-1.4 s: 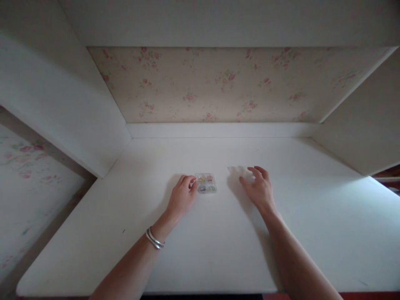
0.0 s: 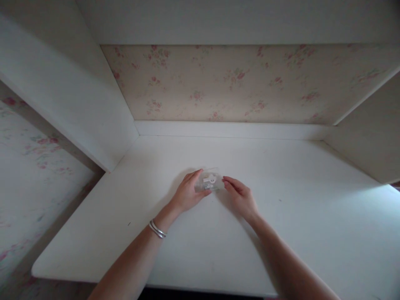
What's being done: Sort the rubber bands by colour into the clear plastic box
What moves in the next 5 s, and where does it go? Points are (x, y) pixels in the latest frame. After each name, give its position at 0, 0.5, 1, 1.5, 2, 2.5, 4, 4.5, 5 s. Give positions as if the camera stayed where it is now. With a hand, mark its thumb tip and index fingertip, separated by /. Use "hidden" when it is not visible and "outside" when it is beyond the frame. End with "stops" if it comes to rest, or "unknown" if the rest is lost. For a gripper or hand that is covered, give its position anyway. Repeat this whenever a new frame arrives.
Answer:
clear plastic box of rubber bands: (208, 183) (208, 183) (208, 183) (208, 183) (208, 183) (208, 183) (210, 186) (211, 188) (214, 191)
clear plastic lid: (212, 180) (210, 180) (210, 180) (211, 180) (210, 181) (210, 181) (210, 183) (211, 185) (214, 189)
left hand: (210, 192)/(204, 170) (208, 193)/(204, 172) (208, 192)/(206, 174) (209, 192)/(206, 173) (209, 192)/(209, 174) (209, 193)/(209, 177) (212, 196)/(209, 175) (214, 203)/(207, 174) (210, 200)/(209, 174)
right hand: (226, 183)/(222, 178) (222, 188)/(219, 181) (222, 188)/(218, 182) (222, 189)/(219, 184) (221, 191)/(218, 181) (220, 193)/(217, 180) (216, 192)/(217, 177) (223, 187)/(224, 176) (211, 198)/(219, 178)

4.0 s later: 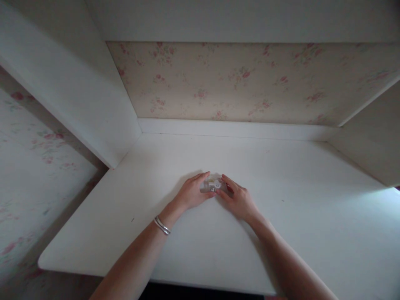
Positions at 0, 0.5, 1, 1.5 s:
clear plastic box of rubber bands: (213, 185) (214, 187) (217, 190) (263, 173)
clear plastic lid: (214, 182) (215, 184) (217, 187) (263, 170)
left hand: (216, 194)/(212, 173) (218, 202)/(211, 173) (213, 199)/(212, 173) (213, 193)/(214, 182)
right hand: (220, 191)/(221, 176) (226, 186)/(228, 175) (215, 197)/(222, 177) (257, 175)/(265, 165)

